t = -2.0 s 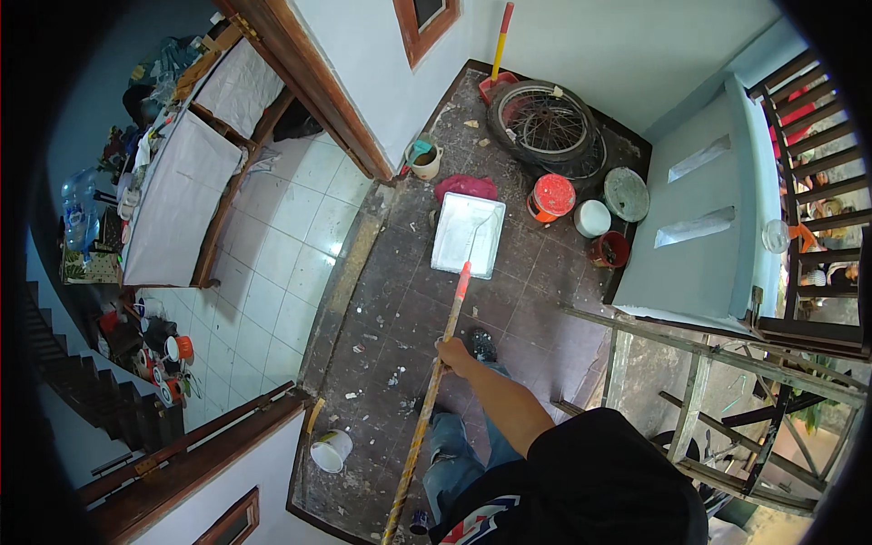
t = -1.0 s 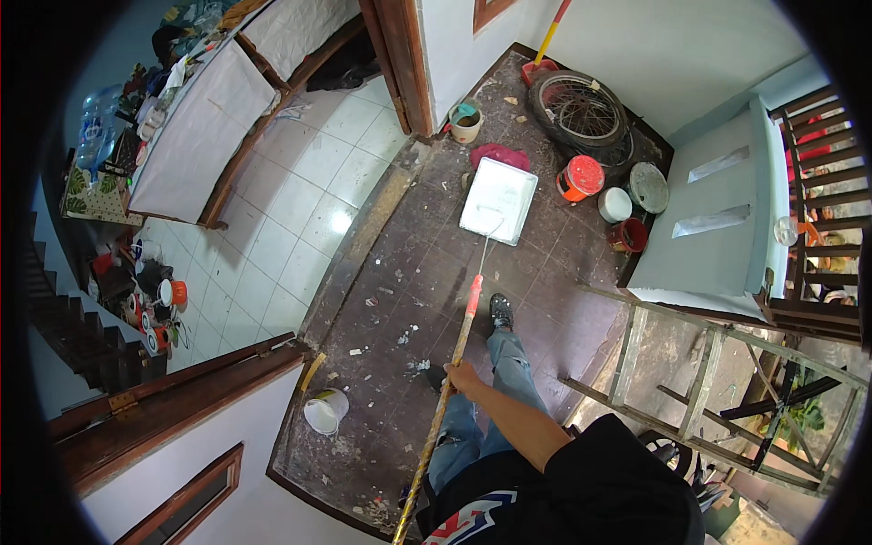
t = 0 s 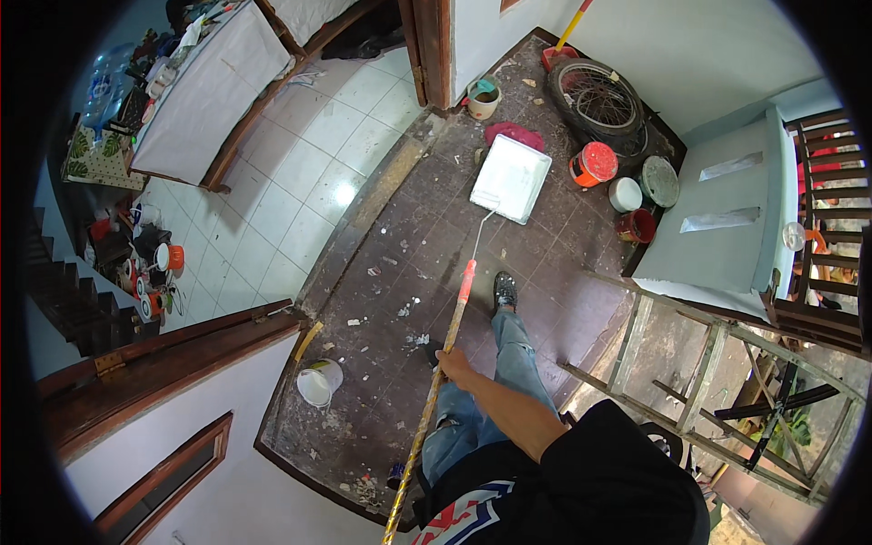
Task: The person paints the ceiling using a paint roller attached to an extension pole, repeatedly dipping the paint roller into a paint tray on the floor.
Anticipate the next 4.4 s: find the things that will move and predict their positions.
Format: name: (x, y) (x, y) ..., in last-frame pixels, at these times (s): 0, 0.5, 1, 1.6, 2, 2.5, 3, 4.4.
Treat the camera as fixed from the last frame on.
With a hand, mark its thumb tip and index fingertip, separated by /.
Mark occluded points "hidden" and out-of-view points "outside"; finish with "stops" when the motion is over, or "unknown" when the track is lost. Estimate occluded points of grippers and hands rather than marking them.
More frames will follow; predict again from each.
paint roller on yellow extension pole: (441, 365) (462, 311) (460, 368) (476, 322) (470, 374) (483, 327) (464, 367) (466, 352)
left hand: outside (388, 531)/(380, 529) outside (398, 537)/(391, 534) outside (410, 539)/(400, 531) outside outside
right hand: (438, 349)/(442, 354) (460, 289)/(461, 296) (453, 352)/(456, 356) (477, 296)/(478, 303) (467, 358)/(469, 363) (484, 301)/(485, 307) (459, 351)/(462, 356) (459, 335)/(463, 341)

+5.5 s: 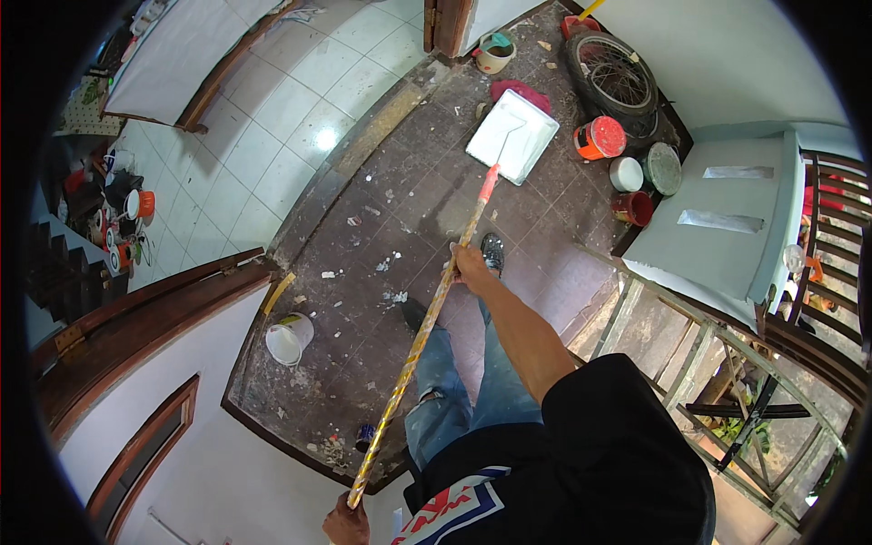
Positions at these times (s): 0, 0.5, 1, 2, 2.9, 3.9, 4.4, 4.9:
paint roller on yellow extension pole: (448, 275) (439, 344) (462, 296) (467, 299) (456, 305) (449, 308) (556, 210) hidden
left hand: (360, 502)/(353, 499) outside (375, 514)/(369, 509) (376, 512)/(371, 505) (377, 518)/(371, 513) (360, 521)/(356, 516) (386, 293)/(378, 274) (762, 260)/(737, 240)
right hand: (450, 244)/(450, 253) (436, 321)/(438, 325) (465, 266)/(465, 274) (469, 271)/(468, 279) (458, 274)/(458, 282) (452, 280)/(453, 285) (512, 277)/(502, 264) (766, 270)/(750, 223)

